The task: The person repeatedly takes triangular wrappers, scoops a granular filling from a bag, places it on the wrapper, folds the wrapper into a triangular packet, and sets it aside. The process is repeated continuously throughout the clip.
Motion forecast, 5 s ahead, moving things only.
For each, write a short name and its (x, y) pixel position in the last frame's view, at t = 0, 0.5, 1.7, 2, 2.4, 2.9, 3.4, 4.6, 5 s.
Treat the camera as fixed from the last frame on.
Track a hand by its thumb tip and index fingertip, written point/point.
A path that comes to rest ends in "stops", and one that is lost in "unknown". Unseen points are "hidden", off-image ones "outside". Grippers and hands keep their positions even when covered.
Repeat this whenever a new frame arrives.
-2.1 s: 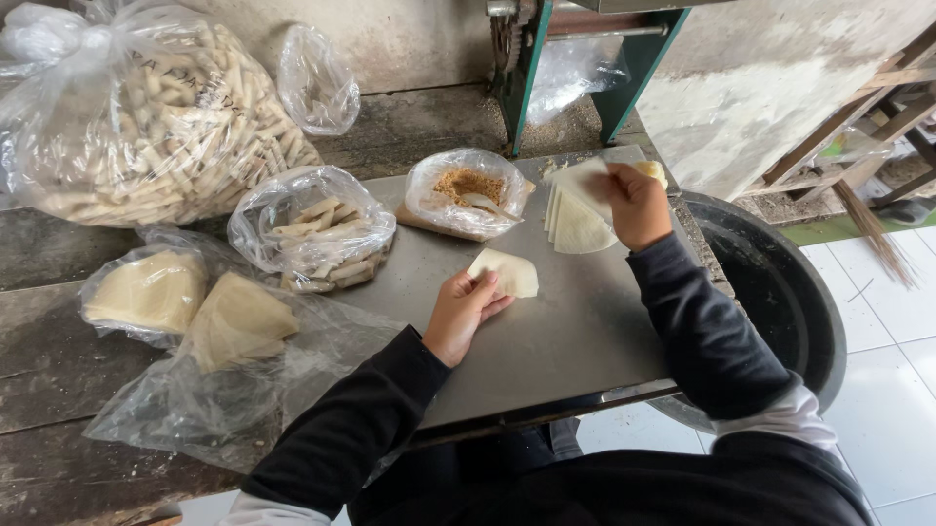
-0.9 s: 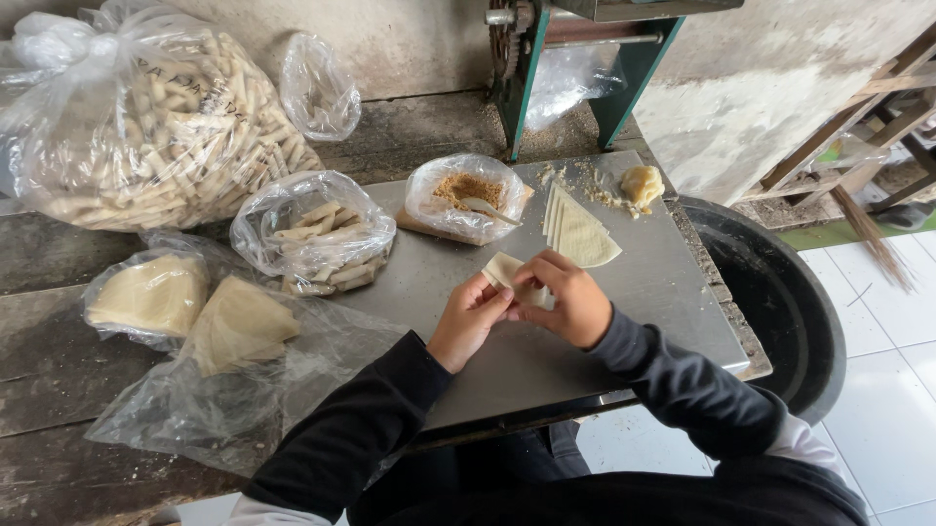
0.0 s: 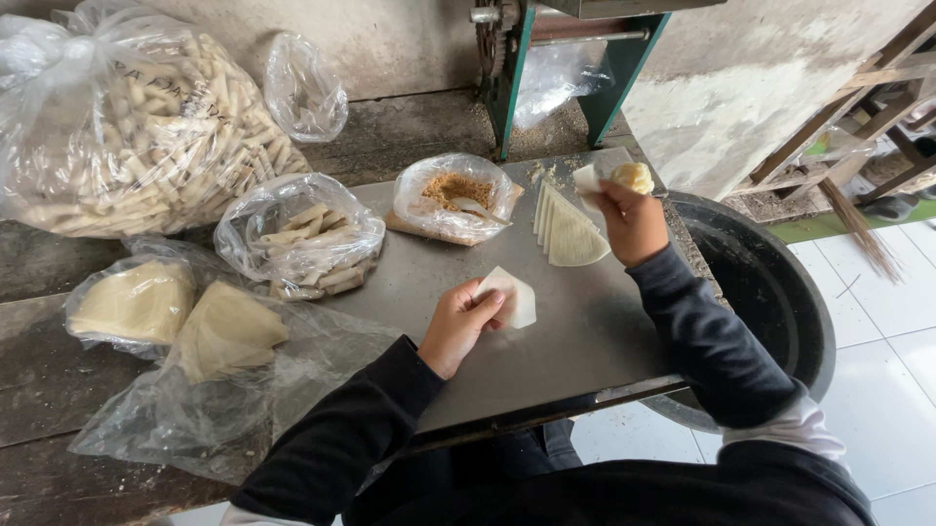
thin pale triangular wrapper: (510, 297) (512, 294) (568, 242) (569, 250) (572, 254) (578, 220) (572, 250) (583, 256) (583, 256)
thin pale triangular wrapper: (588, 180) (570, 238) hidden hidden hidden (578, 257) hidden hidden hidden
left hand: (501, 295)/(510, 290) (496, 292)/(510, 284) (551, 243)/(543, 233) (555, 262)/(538, 240) (559, 269)/(542, 248) (569, 220)/(552, 206) (559, 257)/(545, 241) (567, 278)/(559, 240) (573, 294)/(565, 247)
right hand: (596, 200)/(584, 191) (600, 263)/(569, 244) (582, 219)/(581, 218) (582, 244)/(587, 233) (582, 249)/(587, 237) (591, 191)/(594, 189) (582, 239)/(583, 230) (606, 177)/(607, 157) (616, 192)/(603, 182)

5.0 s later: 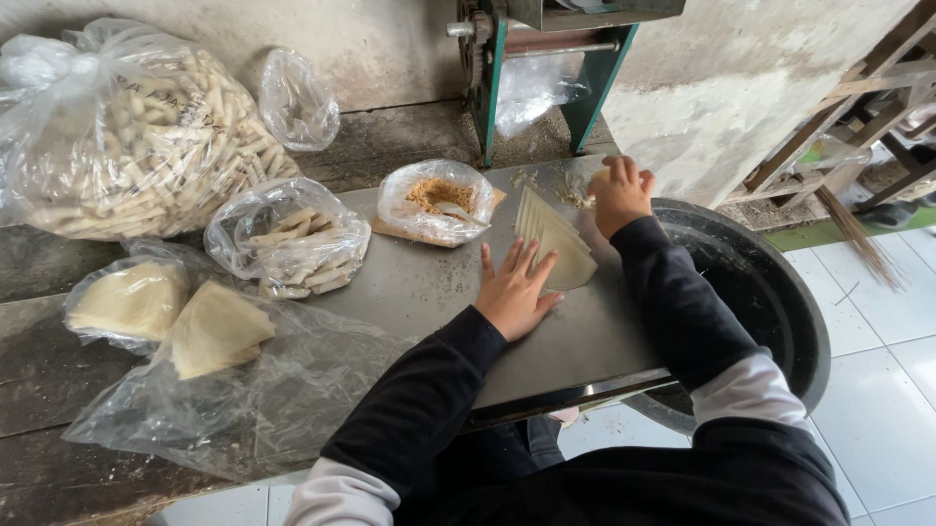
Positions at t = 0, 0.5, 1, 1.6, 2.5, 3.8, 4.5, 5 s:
left hand: (560, 297)/(552, 252) (563, 290)/(550, 249) (566, 291)/(551, 247) (568, 292)/(551, 249) (564, 296)/(548, 252) (563, 294)/(549, 250) (565, 290)/(552, 248) (548, 275)/(542, 236)
right hand: (603, 198)/(590, 188) (590, 240)/(546, 228) (592, 219)/(552, 211) (567, 199)/(527, 200) (593, 193)/(600, 198) (564, 197)/(526, 203) (562, 188)/(536, 173) (618, 261)/(562, 252)

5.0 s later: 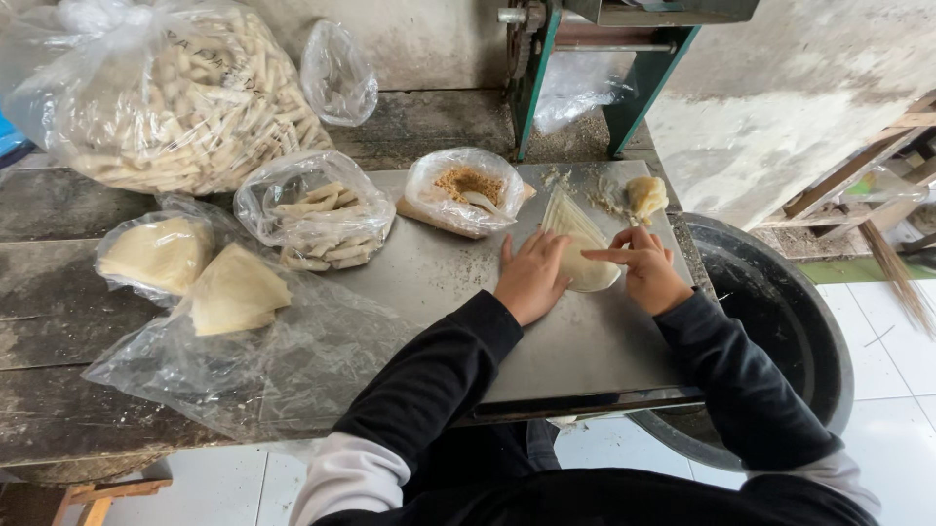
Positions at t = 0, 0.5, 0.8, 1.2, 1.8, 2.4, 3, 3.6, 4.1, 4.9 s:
small pale spoon: (484, 202) (484, 202) (484, 202) (484, 202) (484, 202) (484, 202) (479, 179) (491, 183) (506, 180) (524, 184)
thin pale triangular wrapper: (588, 264) (588, 264) (588, 264) (584, 260) (509, 266) (524, 283) stops
left hand: (566, 279)/(565, 239) (569, 287)/(562, 278) (568, 279)/(564, 280) (569, 263)/(559, 255) (488, 270)/(481, 266) (498, 292)/(489, 285) (510, 291)/(498, 285) (506, 282)/(500, 275) (504, 284)/(497, 274) (498, 283)/(495, 274)
right hand: (640, 273)/(583, 257) (640, 294)/(629, 277) (624, 284)/(629, 258) (597, 249)/(596, 242) (521, 298)/(507, 289) (552, 267)/(536, 241) (484, 181)/(485, 167) (506, 184)/(503, 180) (519, 172)/(518, 170) (568, 172)/(554, 173)

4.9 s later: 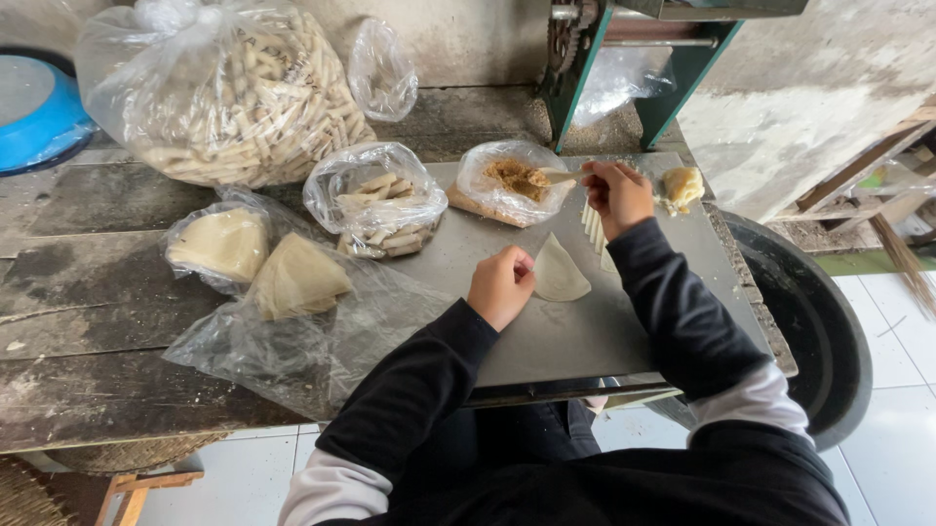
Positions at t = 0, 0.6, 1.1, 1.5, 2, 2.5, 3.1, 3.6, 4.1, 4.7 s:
small pale spoon: (557, 177) (569, 264) (578, 287) (578, 204) (530, 182) stops
thin pale triangular wrapper: (559, 272) (559, 272) (555, 272) (559, 272) (560, 272) (552, 270) (548, 261) (549, 260) stops
left hand: (531, 274)/(529, 265) (529, 275)/(522, 263) (530, 273)/(523, 263) (538, 267)/(535, 260) (544, 279)/(543, 277) (545, 299)/(540, 284) (541, 286)/(540, 286) (543, 278)/(536, 278) (542, 265)/(536, 262) (539, 263)/(529, 260)
right hand: (600, 164)/(586, 166) (603, 263)/(592, 260) (604, 310)/(592, 295) (608, 231)/(597, 214) (597, 254)/(592, 241) (572, 280)/(574, 269) (552, 285)/(554, 268) (549, 288)/(548, 277) (542, 266)/(552, 256) (547, 258)/(559, 262)

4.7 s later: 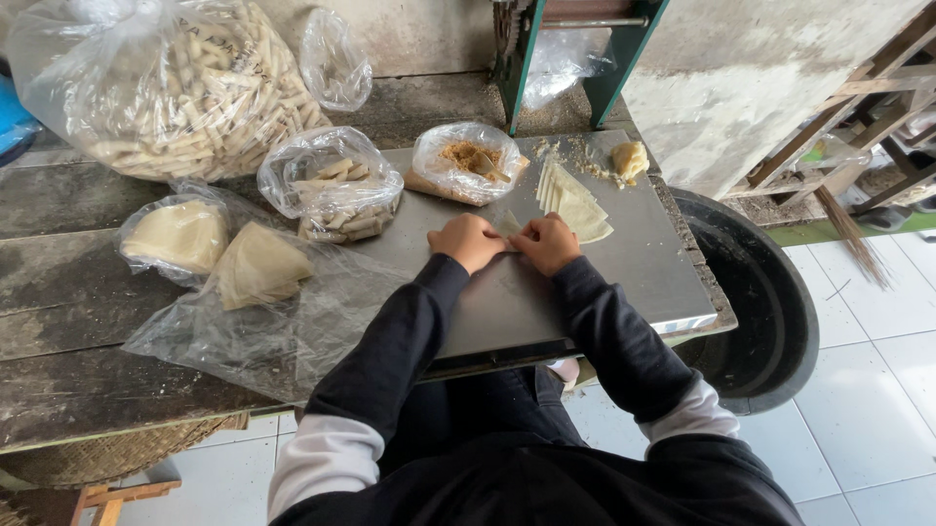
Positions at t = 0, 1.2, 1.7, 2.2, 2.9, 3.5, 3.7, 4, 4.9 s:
thin pale triangular wrapper: (509, 235) (509, 243) (500, 221) (500, 217) (344, 188) hidden hidden hidden hidden
thin pale triangular wrapper: (585, 218) (585, 218) (585, 218) (578, 221) (585, 177) (517, 241) stops
left hand: (503, 244)/(494, 242) (506, 250)/(500, 246) (491, 210)/(479, 204) (501, 222)/(499, 216) (363, 195)/(319, 160) (484, 242)/(465, 239) (510, 250)/(487, 239) (511, 246)/(502, 240) (500, 247)/(498, 236)
right hand: (512, 240)/(524, 242) (514, 247)/(519, 240) (495, 200)/(513, 194) (563, 245)/(568, 226) (594, 160)/(596, 165) (500, 218)/(520, 199) (490, 187)/(505, 167) (490, 175)/(494, 161) (490, 169)/(487, 161)

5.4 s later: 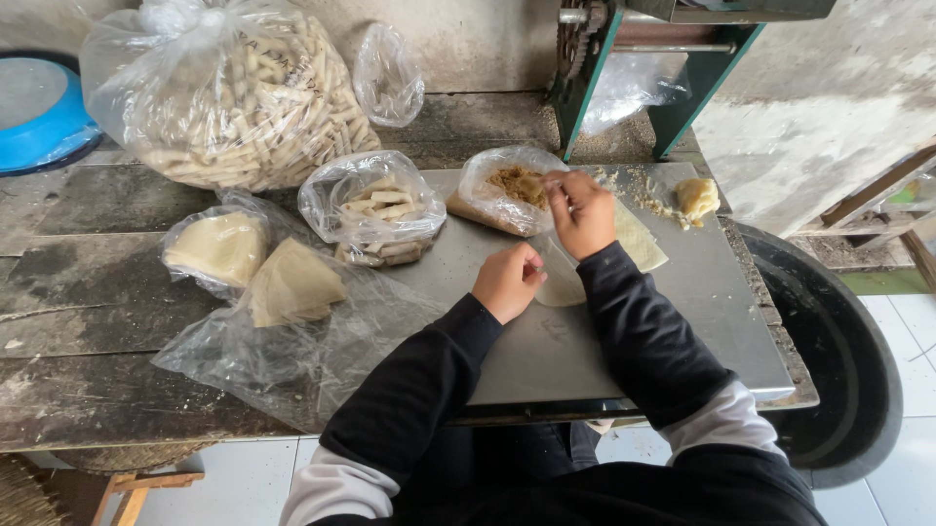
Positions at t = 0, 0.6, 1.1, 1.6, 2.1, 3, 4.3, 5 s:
small pale spoon: (541, 183) (551, 183) (546, 186) (556, 184) (549, 271) (568, 234) (535, 200) (535, 200)
thin pale triangular wrapper: (557, 279) (555, 280) (549, 280) (528, 283) (531, 282) (532, 280) (534, 279) (527, 275)
left hand: (544, 274)/(535, 266) (537, 286)/(528, 268) (522, 279)/(519, 264) (504, 288)/(496, 272) (505, 289)/(499, 267) (510, 278)/(507, 264) (530, 302)/(521, 286) (524, 286)/(518, 285)
right hand: (550, 183)/(546, 179) (579, 168)/(567, 171) (575, 173)/(563, 175) (600, 176)/(587, 175) (592, 261)/(578, 262) (598, 255)/(591, 246) (555, 287)/(564, 279) (535, 300)/(532, 286)

